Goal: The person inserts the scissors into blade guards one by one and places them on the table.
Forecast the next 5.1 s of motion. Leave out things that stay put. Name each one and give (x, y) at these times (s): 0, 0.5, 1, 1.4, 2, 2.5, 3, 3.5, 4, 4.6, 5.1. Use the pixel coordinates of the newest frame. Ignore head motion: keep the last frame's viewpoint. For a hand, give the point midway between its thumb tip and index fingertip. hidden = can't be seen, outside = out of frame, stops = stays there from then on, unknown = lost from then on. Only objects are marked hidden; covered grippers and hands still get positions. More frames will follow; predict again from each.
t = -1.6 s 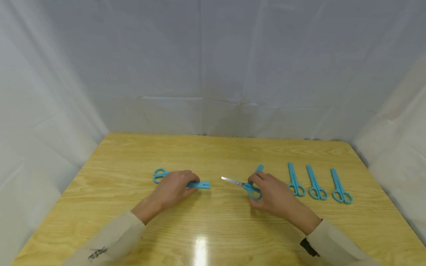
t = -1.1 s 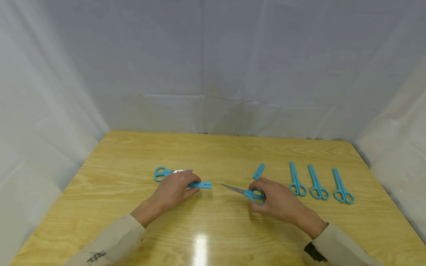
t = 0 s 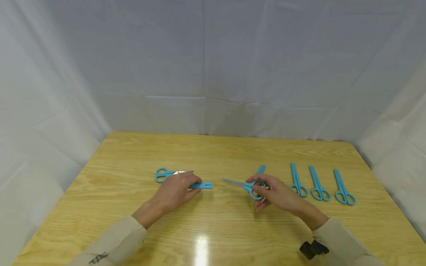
blue-handled scissors: (245, 185) (241, 190) (237, 193) (230, 193) (232, 196) (231, 197) (229, 199) (229, 202) (232, 200) (250, 178) (274, 173)
blue blade guard: (202, 185) (203, 185) (207, 190) (212, 193) (213, 196) (215, 196) (217, 198) (218, 200) (221, 197) (240, 167) (271, 161)
left hand: (197, 186) (198, 187) (201, 191) (206, 193) (207, 195) (207, 196) (210, 200) (211, 200) (214, 196) (212, 174) (220, 175)
right hand: (243, 183) (240, 184) (234, 187) (230, 188) (233, 196) (233, 198) (229, 200) (229, 205) (231, 205) (246, 186) (265, 184)

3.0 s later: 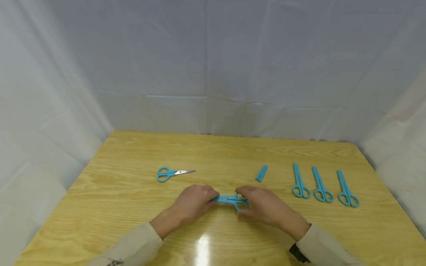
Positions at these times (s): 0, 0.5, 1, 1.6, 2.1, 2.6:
blue-handled scissors: (230, 199) (230, 202) (233, 201) (252, 179) (276, 173) (279, 180)
blue blade guard: (218, 199) (219, 200) (222, 198) (241, 167) (273, 161) (280, 169)
left hand: (211, 200) (213, 201) (216, 196) (214, 174) (222, 175) (231, 177)
right hand: (231, 201) (231, 206) (232, 206) (248, 186) (267, 185) (269, 185)

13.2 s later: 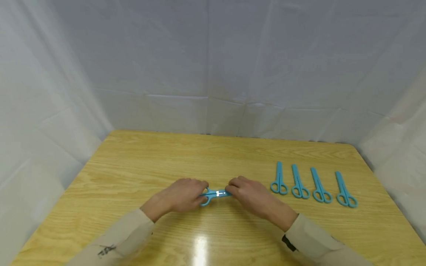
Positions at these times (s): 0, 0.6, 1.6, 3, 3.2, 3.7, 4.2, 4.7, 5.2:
blue-handled scissors: (214, 194) (216, 195) (218, 197) (218, 202) (217, 196) (217, 187) (219, 190) (218, 204) (216, 210)
blue blade guard: (226, 193) (225, 194) (228, 194) (227, 195) (227, 187) (225, 175) (226, 176) (216, 188) (210, 198)
left hand: (201, 196) (202, 197) (209, 196) (202, 199) (201, 194) (202, 188) (204, 193) (206, 181) (203, 192)
right hand: (223, 192) (224, 190) (224, 191) (223, 191) (226, 185) (218, 190) (215, 195) (216, 205) (217, 210)

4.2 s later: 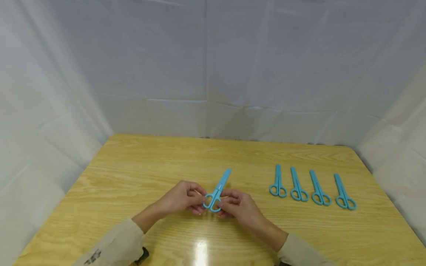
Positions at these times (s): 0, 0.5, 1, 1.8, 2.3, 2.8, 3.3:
blue-handled scissors: (217, 193) (216, 207) (215, 213) (219, 206) (236, 189) (254, 177) (258, 182)
blue blade guard: (224, 178) (214, 191) (209, 201) (204, 198) (224, 178) (250, 167) (259, 171)
left hand: (202, 195) (205, 184) (201, 194) (198, 198) (200, 184) (219, 180) (232, 183)
right hand: (213, 198) (215, 208) (215, 213) (218, 209) (232, 193) (247, 185) (250, 187)

